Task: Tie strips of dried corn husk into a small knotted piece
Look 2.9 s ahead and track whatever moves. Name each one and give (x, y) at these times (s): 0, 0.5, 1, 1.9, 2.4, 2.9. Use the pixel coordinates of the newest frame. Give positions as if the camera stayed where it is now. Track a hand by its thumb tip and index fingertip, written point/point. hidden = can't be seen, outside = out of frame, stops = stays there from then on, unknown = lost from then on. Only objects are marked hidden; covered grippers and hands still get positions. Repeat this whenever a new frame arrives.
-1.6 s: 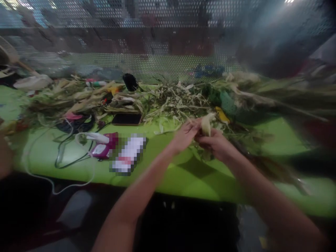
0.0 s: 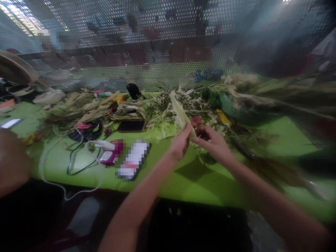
pale dried corn husk strips: (183, 119) (187, 118) (188, 117) (214, 136) (221, 127) (194, 131)
left hand: (192, 123)/(200, 118) (190, 122)/(200, 119) (194, 126)/(198, 132) (213, 143)/(211, 142) (215, 142)/(217, 138) (199, 119)/(200, 124)
right hand: (194, 138)/(195, 135) (197, 139)/(200, 141) (197, 136)/(200, 134) (234, 111)/(225, 127) (220, 119)/(214, 133) (213, 120)/(204, 120)

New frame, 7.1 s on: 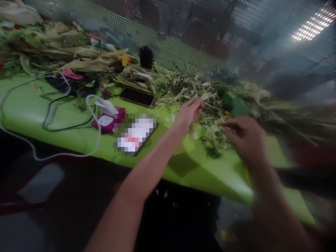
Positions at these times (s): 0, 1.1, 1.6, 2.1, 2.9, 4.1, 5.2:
pale dried corn husk strips: (197, 112) (193, 110) (194, 112) (193, 115) (207, 114) (200, 99) hidden
clump of green husk scraps: (213, 141) (213, 141) (213, 141) (213, 141) (213, 141) (212, 135) (214, 127)
left hand: (203, 97)/(203, 109) (198, 92)/(196, 103) (198, 94)/(197, 104) (199, 95)/(198, 104) (209, 109)/(208, 118) (202, 98)/(200, 105) unknown

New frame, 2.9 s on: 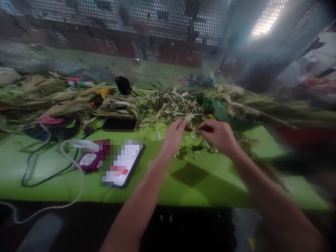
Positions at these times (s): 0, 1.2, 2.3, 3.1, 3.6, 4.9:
pale dried corn husk strips: (186, 126) (175, 115) hidden (162, 106) (162, 106) (179, 115)
clump of green husk scraps: (201, 143) (198, 143) (199, 135) (197, 131) hidden hidden
left hand: (186, 121)/(188, 130) (175, 114)/(178, 119) unknown
right hand: (199, 131)/(198, 131) (203, 151)/(196, 149) (191, 150)/(185, 140) (187, 150)/(184, 137) (179, 174)/(172, 153) (173, 247)/(165, 247)

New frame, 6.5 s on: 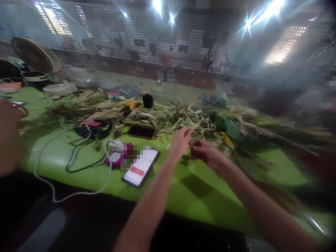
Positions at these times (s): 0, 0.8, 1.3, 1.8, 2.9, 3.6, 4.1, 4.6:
pale dried corn husk strips: (190, 139) (192, 136) (195, 134) (197, 136) (194, 135) (200, 133) (201, 140) (200, 135)
right hand: (192, 148)/(191, 145) (199, 138)/(196, 139) (198, 135)/(198, 137) (199, 134)/(202, 137) (198, 143)/(198, 144) (205, 138)/(204, 139) (205, 139)/(204, 140) unknown

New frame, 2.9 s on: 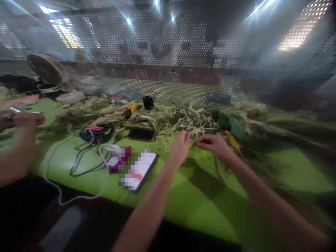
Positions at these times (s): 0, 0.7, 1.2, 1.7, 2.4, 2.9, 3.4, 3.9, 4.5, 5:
pale dried corn husk strips: (192, 137) (199, 134) (200, 142) (199, 137) (205, 142) (195, 139) (195, 139) (199, 140) (205, 144) (198, 140)
left hand: (189, 135)/(190, 139) (195, 135)/(197, 139) (199, 146)/(200, 150) (195, 136)/(196, 138) (203, 147)/(205, 148) (193, 136)/(194, 138) (194, 140)/(195, 142) (197, 141)/(199, 139) (204, 146)/(205, 144) (201, 140)/(198, 141)
right hand: (196, 145)/(197, 146) (203, 139)/(203, 141) (204, 140)/(203, 142) unknown

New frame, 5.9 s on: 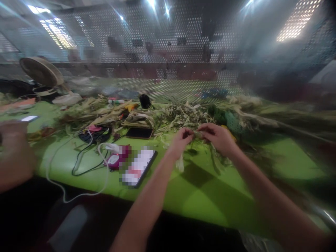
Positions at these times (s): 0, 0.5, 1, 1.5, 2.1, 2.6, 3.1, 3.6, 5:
pale dried corn husk strips: (190, 140) (189, 143) (193, 144) (195, 146) (195, 144) (193, 153) (192, 154) (195, 148) (189, 139)
left hand: (195, 136)/(192, 134) (197, 135)/(192, 135) (195, 138)/(192, 136) (194, 139)/(193, 135) (191, 137)/(194, 134) (191, 138)/(196, 136) (193, 137)/(197, 136) (193, 137)/(196, 136) (189, 131)/(187, 132)
right hand: (201, 133)/(197, 130) (199, 136)/(197, 136) (199, 137)/(195, 135) (198, 138)/(196, 137) (198, 135)/(195, 134) (198, 135)/(194, 135) (199, 138)/(196, 136) (198, 136)/(197, 135) (201, 130)/(205, 132)

